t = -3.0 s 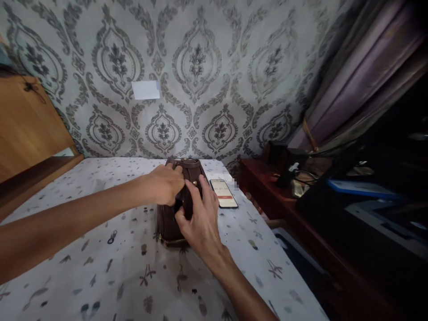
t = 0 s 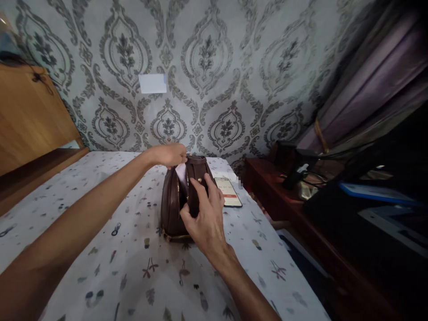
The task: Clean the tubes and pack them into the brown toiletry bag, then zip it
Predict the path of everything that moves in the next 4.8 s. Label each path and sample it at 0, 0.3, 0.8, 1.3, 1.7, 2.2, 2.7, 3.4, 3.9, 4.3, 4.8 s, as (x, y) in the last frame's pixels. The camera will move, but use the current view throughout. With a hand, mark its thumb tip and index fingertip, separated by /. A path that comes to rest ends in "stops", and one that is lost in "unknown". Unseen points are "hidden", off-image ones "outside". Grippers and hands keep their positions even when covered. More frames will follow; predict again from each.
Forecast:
pale pink tube: (182, 177) (180, 168) (182, 186) (184, 191) (183, 192) hidden hidden hidden hidden hidden hidden
left hand: (182, 162)/(176, 163) (178, 147)/(170, 151) (188, 165)/(183, 164) (182, 175)/(186, 168) (176, 165)/(175, 160) (174, 168)/(176, 162) (180, 157)/(185, 157) (179, 154)/(184, 155) (180, 158)/(184, 158) (199, 158)/(197, 155) (203, 155)/(197, 157)
right hand: (189, 203)/(189, 179) (190, 203)/(190, 180) (191, 204)/(191, 181) (191, 203)/(191, 179) (191, 203)/(191, 180) (183, 203)/(186, 185) (175, 208)/(176, 189) (176, 207)/(177, 189) (177, 208)/(176, 189) (202, 205)/(204, 186) (204, 207)/(202, 189)

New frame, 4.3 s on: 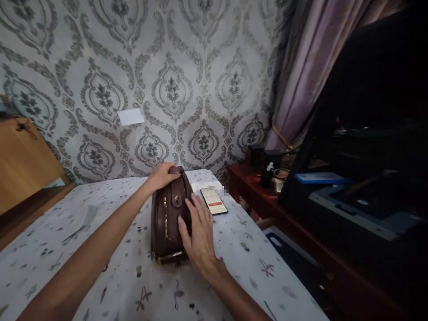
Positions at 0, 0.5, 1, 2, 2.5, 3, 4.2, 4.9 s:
left hand: (178, 175)/(177, 173) (182, 172)/(178, 174) (186, 175)/(180, 178) (183, 185)/(184, 180) (174, 187)/(189, 184) (177, 191)/(186, 195) (182, 183)/(185, 184) (183, 179)/(184, 183)
right hand: (184, 218)/(183, 201) (187, 220)/(182, 203) (188, 220)/(184, 200) (191, 217)/(194, 197) stops

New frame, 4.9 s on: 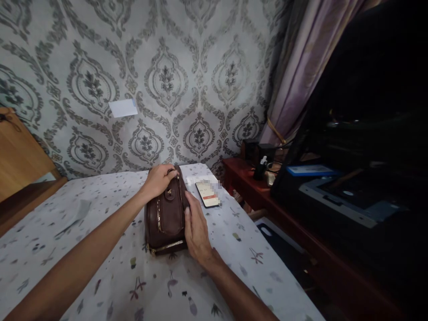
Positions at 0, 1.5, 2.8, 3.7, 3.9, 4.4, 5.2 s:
left hand: (177, 172)/(178, 176) (159, 172)/(157, 175) (154, 175)/(157, 177) (163, 193)/(163, 194) (167, 192)/(169, 188) (175, 198)/(173, 202) (182, 177)/(180, 182)
right hand: (187, 210)/(185, 192) (163, 229)/(162, 211) (166, 227)/(160, 212) (165, 228)/(161, 212) (165, 228)/(161, 213) (164, 229)/(162, 214) (174, 221)/(173, 202)

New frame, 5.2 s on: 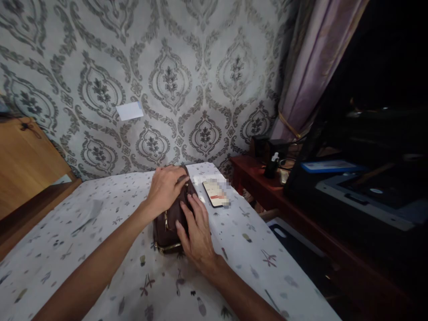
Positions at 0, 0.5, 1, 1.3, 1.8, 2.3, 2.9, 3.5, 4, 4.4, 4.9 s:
brown leather toiletry bag: (174, 210) (174, 209) (173, 208) (173, 207) (174, 207) (174, 208) (169, 208) (162, 209) (158, 205) (164, 206) (162, 209)
left hand: (188, 177)/(186, 182) (187, 186)/(185, 193) (176, 186)/(175, 176) (158, 183)/(162, 183) (159, 183)/(163, 187) (158, 192)/(163, 195) (165, 214)/(165, 196) (165, 223)/(160, 203) (165, 221)/(168, 212) (162, 221)/(162, 207) (155, 222)/(161, 215)
right hand: (181, 221)/(179, 202) (192, 214)/(190, 194) (189, 216)/(183, 198) (184, 221)/(173, 206) (175, 224)/(172, 205) (174, 224)/(173, 205) (181, 216)/(178, 200) (162, 205)/(152, 197) (177, 203)/(167, 190) (170, 214)/(192, 190) (171, 214)/(184, 190)

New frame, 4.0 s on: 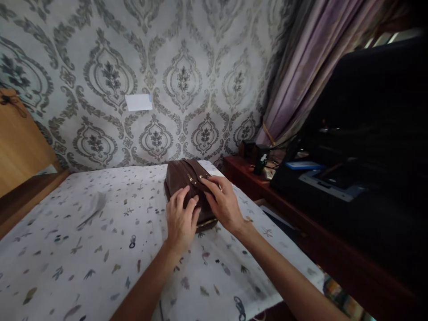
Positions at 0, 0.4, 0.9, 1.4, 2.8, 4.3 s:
brown leather toiletry bag: (189, 193) (192, 194) (191, 197) (193, 197) (198, 196) (203, 198)
left hand: (197, 207)/(199, 198) (194, 207)/(195, 194) (188, 208)/(193, 201) (188, 182)/(189, 178) (192, 176)/(189, 182) (212, 172)/(207, 176)
right hand: (208, 190)/(200, 179) (196, 202)/(214, 181) (197, 201)/(208, 180) (195, 199)/(205, 186) (196, 205)/(204, 187) (222, 190)/(217, 184)

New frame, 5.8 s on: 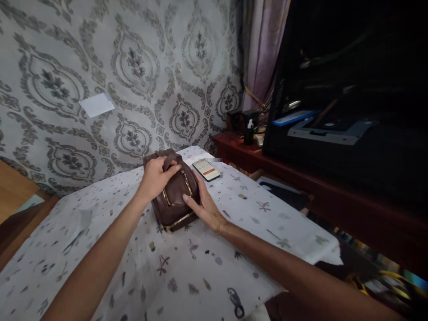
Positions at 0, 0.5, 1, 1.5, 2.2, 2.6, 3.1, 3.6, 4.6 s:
left hand: (178, 166)/(177, 168) (178, 166)/(177, 168) (163, 178)/(167, 167) (154, 175)/(157, 179) (158, 178)/(158, 188) (173, 183)/(181, 168) (178, 166)/(177, 169) (182, 169)/(180, 176) (166, 186)/(173, 173)

